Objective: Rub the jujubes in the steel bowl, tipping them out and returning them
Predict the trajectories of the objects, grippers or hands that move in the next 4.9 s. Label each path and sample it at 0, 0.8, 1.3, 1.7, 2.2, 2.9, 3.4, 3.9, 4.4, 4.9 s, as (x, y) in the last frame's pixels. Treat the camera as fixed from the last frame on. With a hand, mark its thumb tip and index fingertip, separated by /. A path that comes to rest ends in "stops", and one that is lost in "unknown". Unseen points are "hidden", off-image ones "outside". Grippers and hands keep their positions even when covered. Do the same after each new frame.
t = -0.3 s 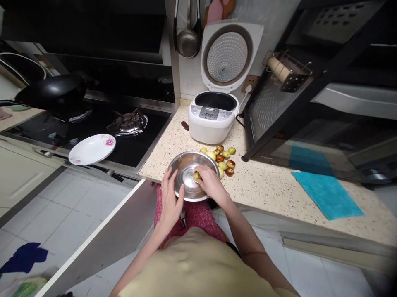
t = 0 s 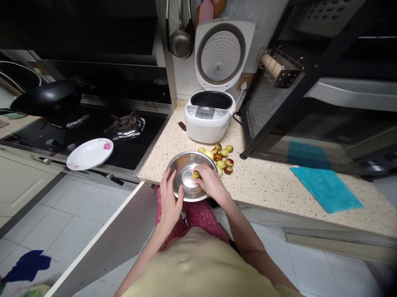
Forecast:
red-brown jujube with yellow top: (228, 170) (229, 170) (229, 170) (227, 175) (203, 182) (187, 175) (189, 172) hidden hidden hidden
left hand: (181, 186)/(177, 171) (195, 183)/(201, 176) (194, 192)/(201, 185) (196, 192)/(204, 181) (199, 190)/(206, 178) (190, 181)/(192, 173) (186, 176)/(191, 171) (201, 170)/(206, 162) (226, 164)/(233, 164) (232, 166)/(235, 165)
right hand: (198, 179)/(192, 174) (232, 176)/(227, 170) (227, 171)/(229, 167) (225, 177)/(228, 173) (202, 186)/(200, 179) (204, 189)/(197, 185) (207, 192)/(201, 190) (209, 194)/(203, 193) (211, 195)/(204, 194) (211, 196)/(205, 194)

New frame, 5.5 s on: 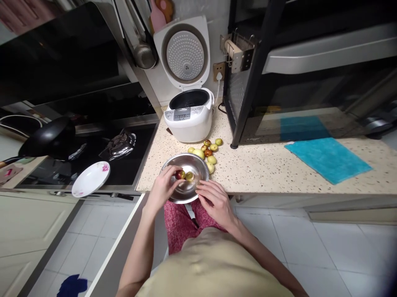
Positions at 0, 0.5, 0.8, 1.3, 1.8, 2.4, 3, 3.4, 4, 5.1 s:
dark red jujube: (180, 175) (182, 185) (183, 185) (183, 187) (189, 186) stops
green jujube: (219, 142) (219, 142) (219, 142) (219, 142) (219, 142) (220, 138) (209, 147) (179, 170) (178, 182) (179, 186)
left hand: (184, 178)/(185, 172) (181, 189)/(187, 181) (182, 190)/(188, 183) (183, 192)/(188, 183) (195, 164)/(202, 160) (224, 145)/(223, 140) (213, 151)/(215, 145) (183, 174)/(184, 167) (182, 187)/(181, 180) (176, 188)/(176, 179)
right hand: (200, 194)/(193, 194) (199, 194)/(193, 194) (199, 193)/(192, 194) (198, 193)/(192, 194) (199, 193)/(192, 193) (199, 193)/(193, 194) (199, 193)/(192, 193) (198, 192)/(191, 193) (197, 192)/(191, 193) (219, 157)/(213, 152)

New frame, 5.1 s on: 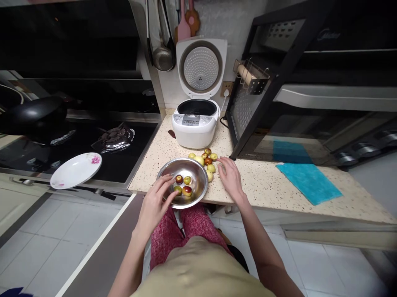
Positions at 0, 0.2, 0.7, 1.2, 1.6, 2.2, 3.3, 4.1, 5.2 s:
round yellow-green jujube: (213, 157) (213, 157) (216, 156) (196, 179) (194, 183) stops
orange-red jujube: (208, 161) (208, 161) (208, 161) (207, 161) (207, 161) (206, 162) (220, 162) (192, 174) (191, 176)
left hand: (177, 192)/(177, 182) (179, 202)/(182, 190) (179, 205)/(184, 197) (180, 201)/(184, 193) (180, 200)/(185, 193) (183, 202)/(187, 192) stops
right hand: (220, 166)/(215, 161) (218, 162)/(214, 155) (216, 160)/(212, 155) (197, 184)/(191, 178) (197, 187)/(191, 185) (212, 165)/(207, 164) (222, 166)/(216, 163) (194, 176)/(187, 176) (213, 157)/(203, 153)

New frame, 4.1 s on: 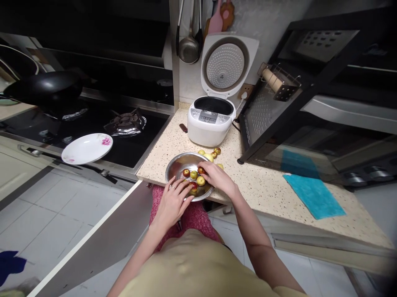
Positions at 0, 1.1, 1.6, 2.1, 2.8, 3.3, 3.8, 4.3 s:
mottled brown-green jujube: (217, 151) hidden (218, 152) (204, 158) (190, 168) stops
right hand: (203, 173)/(196, 171) (223, 156)/(214, 151) (220, 157)/(215, 151) (203, 161)/(200, 155) (190, 170)/(184, 164) (201, 178)/(196, 176) (199, 196)/(194, 194) (199, 198)/(194, 197)

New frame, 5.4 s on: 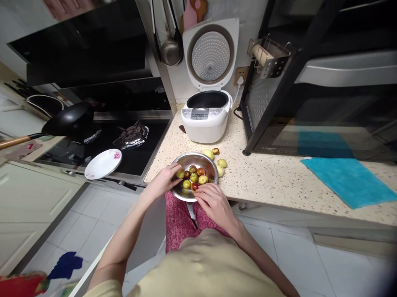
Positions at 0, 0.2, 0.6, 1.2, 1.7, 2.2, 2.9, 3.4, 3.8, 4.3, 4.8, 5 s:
mottled brown-yellow jujube: (215, 151) (215, 151) (215, 151) (215, 151) (215, 150) (213, 146) (184, 169) stops
left hand: (182, 178)/(185, 173) (180, 183)/(185, 178) (179, 183)/(185, 179) (207, 158)/(210, 152) (216, 153)/(217, 151) (213, 151)/(217, 147) (180, 169)/(185, 171) (180, 169)/(187, 170) (182, 180)/(186, 172) (184, 190)/(183, 173) stops
right hand: (197, 197)/(192, 198) (197, 196)/(191, 197) (196, 196)/(191, 197) (197, 198)/(192, 198) (199, 198)/(195, 199) (199, 198)/(195, 198) (196, 198)/(191, 198) (201, 194)/(194, 192) (223, 178)/(217, 173) (229, 169)/(219, 159) (224, 168)/(221, 164) (225, 169)/(221, 163)

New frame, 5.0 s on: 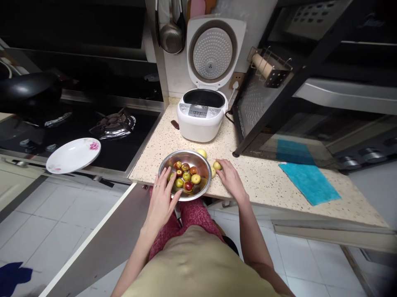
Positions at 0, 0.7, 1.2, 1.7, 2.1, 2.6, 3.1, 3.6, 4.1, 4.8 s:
pale green jujube: (217, 165) (197, 162) (191, 163) stops
large pale yellow fruit: (213, 172) (213, 172) (213, 172) (213, 172) (213, 172) (212, 170) (218, 167) (189, 170) (184, 168) (184, 168)
right hand: (217, 168)/(214, 163) (200, 165)/(193, 161) (199, 165)/(190, 165) (202, 166)/(194, 166) (220, 170)/(216, 166) (214, 176)/(206, 164) (215, 170)/(215, 159) (188, 173)/(183, 165) (203, 158)/(198, 153) (204, 159)/(197, 152)

